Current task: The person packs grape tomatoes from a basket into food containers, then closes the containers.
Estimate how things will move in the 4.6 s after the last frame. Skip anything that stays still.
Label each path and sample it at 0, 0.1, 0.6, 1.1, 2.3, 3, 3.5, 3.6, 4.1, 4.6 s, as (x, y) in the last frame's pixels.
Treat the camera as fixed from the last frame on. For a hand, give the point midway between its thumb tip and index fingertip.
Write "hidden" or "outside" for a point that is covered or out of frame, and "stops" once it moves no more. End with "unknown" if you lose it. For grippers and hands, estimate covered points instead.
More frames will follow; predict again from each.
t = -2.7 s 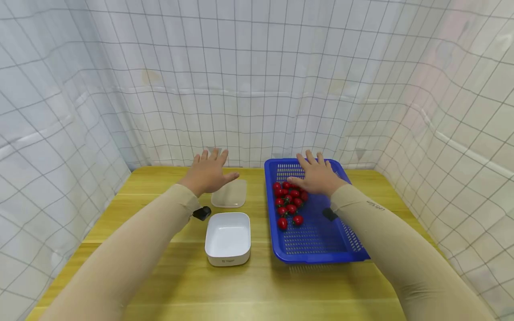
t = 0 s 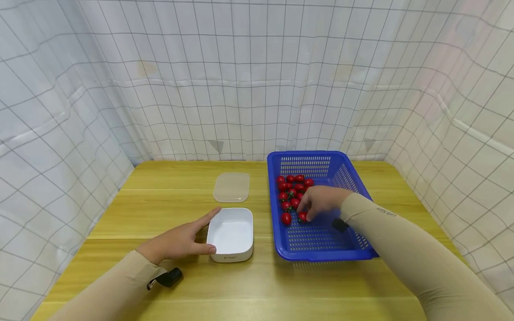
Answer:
red grape tomato: (303, 217) (303, 217) (302, 217) (301, 217) (303, 214) (298, 191) (276, 192) (272, 194) (255, 199) (244, 204)
right hand: (295, 217) (295, 218) (295, 220) (294, 220) (295, 218) (290, 196) (266, 198) (262, 200) (246, 205) (235, 210)

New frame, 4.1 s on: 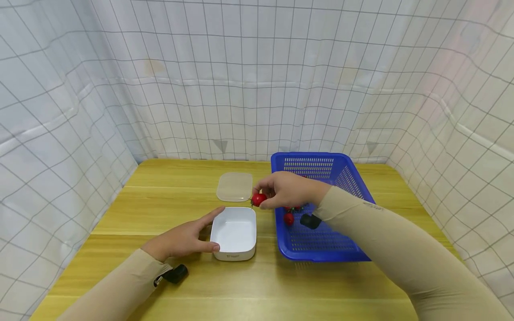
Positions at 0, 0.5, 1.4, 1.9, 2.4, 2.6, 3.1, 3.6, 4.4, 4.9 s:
red grape tomato: (259, 199) (248, 203) (242, 207) (239, 208) (238, 221) (250, 237) stops
right hand: (250, 204) (240, 208) (233, 213) (232, 213) (231, 211) (231, 210) (241, 199) (264, 184) (287, 183) (291, 188)

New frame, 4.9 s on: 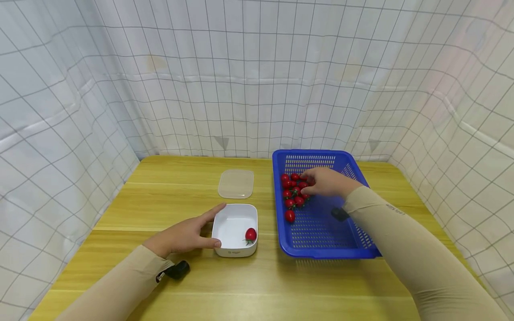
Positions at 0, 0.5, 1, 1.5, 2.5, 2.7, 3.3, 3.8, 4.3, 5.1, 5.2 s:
right hand: (293, 185) (292, 192) (290, 199) (290, 201) (288, 203) (288, 204) (290, 205) (292, 209) (293, 210) (293, 205) (292, 204)

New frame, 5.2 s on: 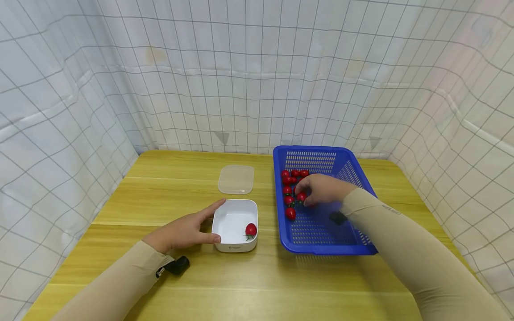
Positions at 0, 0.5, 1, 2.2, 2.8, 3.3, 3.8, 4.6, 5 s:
red grape tomato: (302, 196) (299, 184) (284, 182) (258, 196) (251, 200) (233, 215) stops
right hand: (293, 201) (289, 189) (273, 188) (247, 201) (240, 203) (250, 193) (287, 183) (306, 201) (304, 203)

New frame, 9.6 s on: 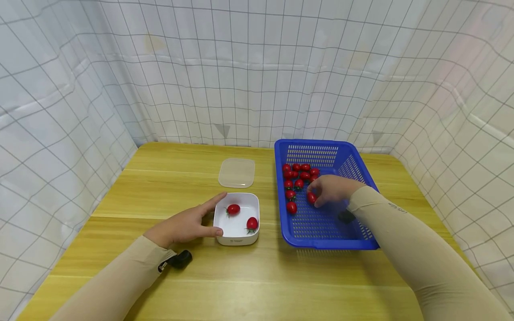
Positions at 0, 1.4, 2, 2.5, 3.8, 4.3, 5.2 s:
red grape tomato: (312, 197) (310, 187) (302, 175) (279, 176) (241, 193) (236, 212) (237, 230)
right hand: (303, 201) (302, 193) (293, 183) (268, 183) (231, 198) (229, 195) (287, 184)

